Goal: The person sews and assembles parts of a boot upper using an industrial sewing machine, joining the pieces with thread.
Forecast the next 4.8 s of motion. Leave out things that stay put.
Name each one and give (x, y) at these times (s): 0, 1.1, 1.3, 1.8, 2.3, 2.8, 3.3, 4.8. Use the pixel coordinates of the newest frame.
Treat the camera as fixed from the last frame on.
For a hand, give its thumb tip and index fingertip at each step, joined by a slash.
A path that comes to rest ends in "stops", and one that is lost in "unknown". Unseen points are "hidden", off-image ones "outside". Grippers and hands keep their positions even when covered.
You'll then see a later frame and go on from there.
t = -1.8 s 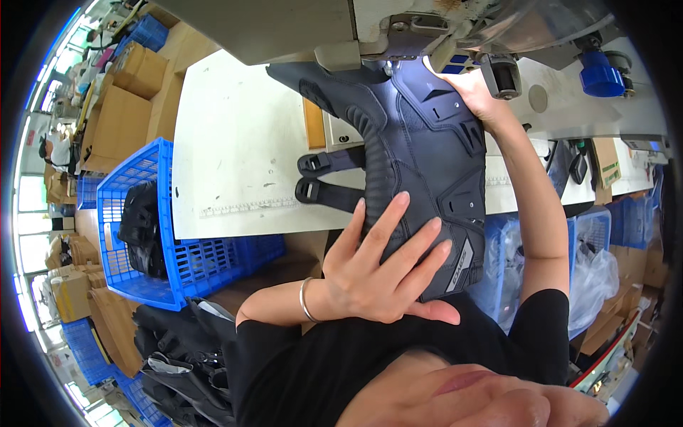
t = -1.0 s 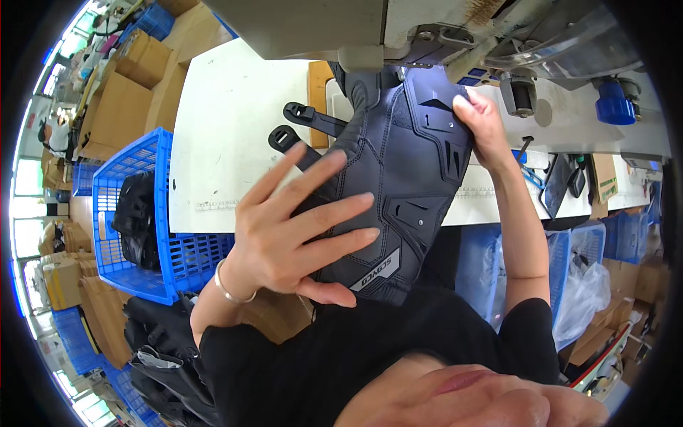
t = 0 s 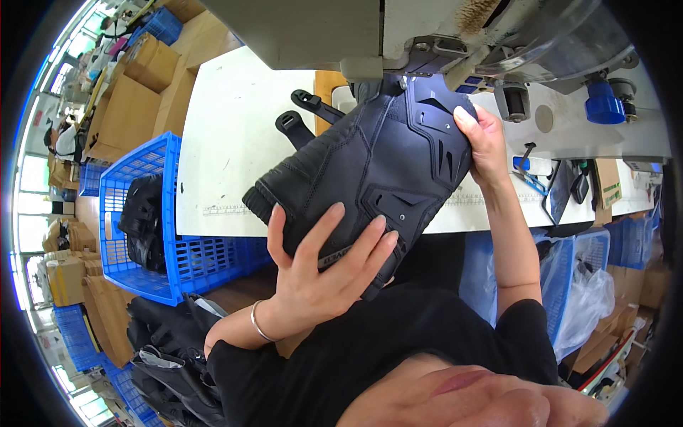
black boot upper with buckle straps: (374, 171) (362, 149) (360, 141) (356, 131) (352, 121) (352, 115) (357, 113) (360, 111)
left hand: (369, 260)/(382, 239) (367, 243)/(374, 190) (361, 237)/(370, 178) (349, 228)/(365, 161) (322, 167)/(352, 140) (306, 149)/(326, 93) (297, 139)/(321, 83) (298, 131)/(320, 75)
right hand: (456, 111)/(448, 111) (454, 93)/(452, 95) (459, 92)/(450, 96) (458, 91)/(453, 99) (454, 102)/(448, 99) (438, 134)/(425, 131) (432, 138)/(421, 140) (431, 138)/(423, 135)

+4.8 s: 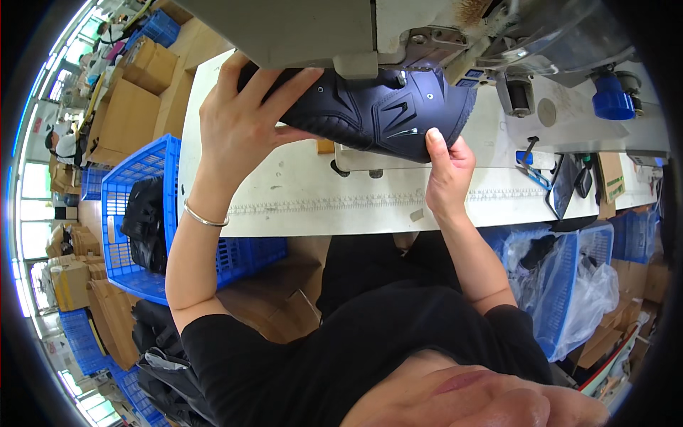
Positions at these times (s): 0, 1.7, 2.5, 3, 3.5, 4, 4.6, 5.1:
black boot upper with buckle straps: (357, 109) (311, 111) (320, 162) (319, 162) (318, 161) (317, 125) (316, 92) (314, 90)
left hand: (295, 131)/(315, 73) (289, 150)/(274, 103) (322, 230)/(296, 206) (318, 225)/(295, 203) (313, 226)/(304, 205) (295, 182)/(285, 148) (277, 107)/(270, 73) (275, 106)/(269, 68)
right hand: (431, 134)/(423, 131) (655, 160)/(655, 153) (412, 170)/(401, 163) (408, 170)/(398, 166) (414, 189)/(406, 182) (403, 154)/(395, 147) (400, 131)/(401, 119) (396, 152)/(411, 112)

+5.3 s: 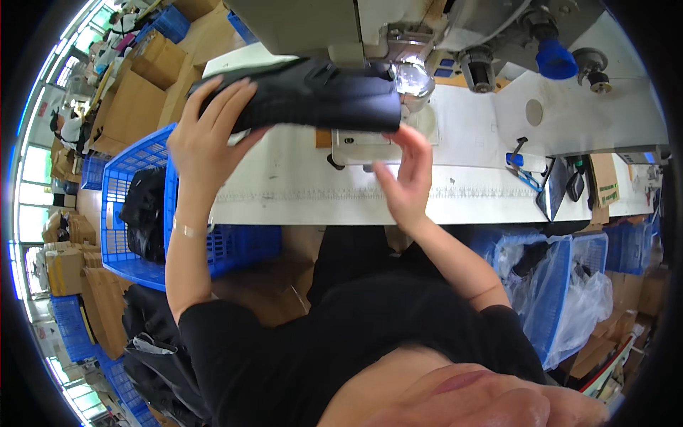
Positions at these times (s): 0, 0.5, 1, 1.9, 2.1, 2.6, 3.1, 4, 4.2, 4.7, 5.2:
black boot upper with buckle straps: (304, 96) (270, 245) (323, 153) (322, 127) (320, 121) (329, 114) (350, 106) (350, 89) (356, 92) (235, 174) (191, 414)
left hand: (256, 125)/(251, 88) (180, 253)/(190, 163) (334, 61)/(340, 75) (260, 165)/(289, 133) (260, 154)/(288, 125) (253, 143)/(289, 98) (258, 104)/(293, 64) (276, 87)/(297, 48) (277, 90)/(295, 54) (159, 218)/(163, 170) outside
right hand: (375, 163)/(394, 128) (273, 215)/(275, 192) (393, 114)/(386, 114) (398, 112)/(387, 109) (387, 180)/(379, 169) (392, 167)/(391, 182) (394, 142)/(384, 146) (425, 83)/(414, 79) (424, 84)/(411, 80) (299, 155)/(295, 162) (159, 372)/(159, 371)

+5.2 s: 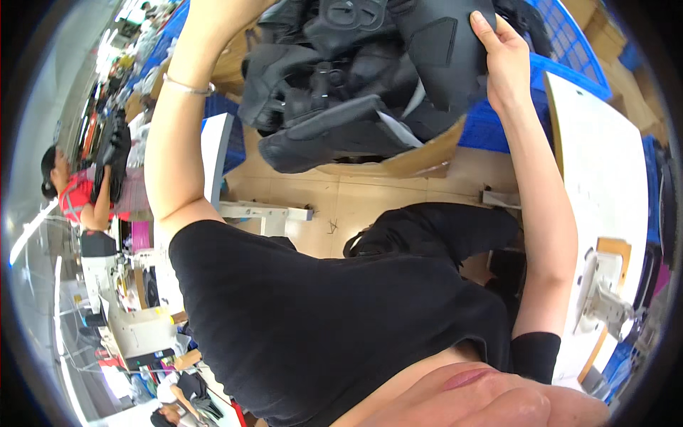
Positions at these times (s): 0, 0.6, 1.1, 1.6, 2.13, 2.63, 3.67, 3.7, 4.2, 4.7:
black boot upper with buckle straps: (400, 27) (287, 74) (303, 66) (303, 66) (303, 66) (303, 66) (303, 66) (303, 66) (303, 66) hidden
black boot upper with buckle straps: (525, 23) (525, 23) (525, 23) (525, 23) (511, 20) (525, 28) (580, 249) (580, 247) (582, 275) (546, 278)
left hand: outside (299, 97)/(280, 72) (267, 47)/(262, 8) (545, 24)/(534, 16) (488, 3)/(481, 4) (522, 5)/(524, 3) (599, 150)/(597, 160) (596, 157)/(592, 167) (568, 279)/(598, 272) (524, 285)/(548, 252)
right hand: (476, 13)/(466, 10) (344, 71)/(357, 58) (495, 127)/(498, 109) (552, 235)/(575, 211) (547, 247)/(568, 223) (546, 249)/(565, 222) (532, 312)/(556, 304) (547, 308)/(568, 301) (562, 290)/(568, 287) (514, 335)/(535, 325)

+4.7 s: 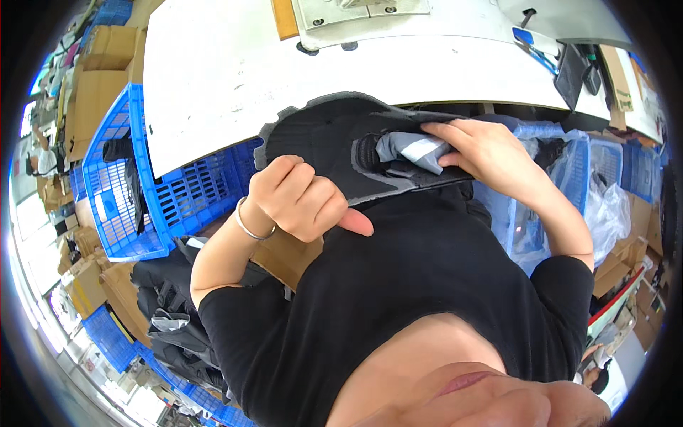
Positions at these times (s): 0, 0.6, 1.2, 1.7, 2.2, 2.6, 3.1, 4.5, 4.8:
black boot upper with buckle straps: (357, 149) (376, 131) (387, 134) (429, 132) (452, 107) (415, 84) (440, 73) (484, 27) outside
left hand: (371, 220)/(316, 204) (347, 155)/(325, 154) (409, 130)/(410, 125) (369, 141)/(369, 131) (406, 129)/(423, 103) (366, 49)/(377, 53) (391, 40)/(397, 48) outside outside
right hand: (452, 156)/(431, 127) (434, 113)/(422, 104) (466, 163)/(463, 134) (487, 122)/(492, 113) (442, 27)/(449, 23) (424, 8)/outside (535, 103)/(550, 80) (604, 106)/(625, 76) (552, 12)/outside

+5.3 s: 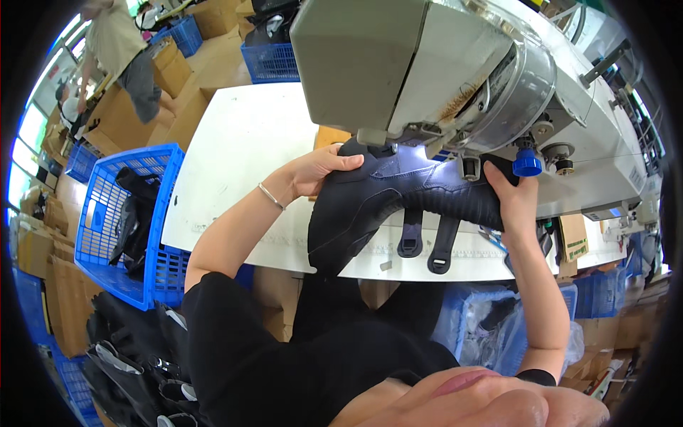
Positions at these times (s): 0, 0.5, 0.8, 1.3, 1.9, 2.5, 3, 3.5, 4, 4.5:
left hand: (361, 157)/(372, 158) (357, 157)/(363, 147) (364, 157)/(373, 153) (361, 167)/(368, 142) (361, 165)/(364, 143) (361, 164)/(364, 141) (359, 159)/(362, 146) (361, 163)/(365, 159) (365, 174)/(367, 178) (371, 184)/(363, 196)
right hand: (487, 167)/(491, 159) (472, 210)/(496, 162) (474, 216)/(497, 180) (474, 207)/(494, 169) (472, 209)/(492, 170) (474, 203)/(493, 167) (481, 175)/(491, 156) (451, 203)/(435, 184) (456, 181)/(450, 171) (445, 178)/(460, 152)

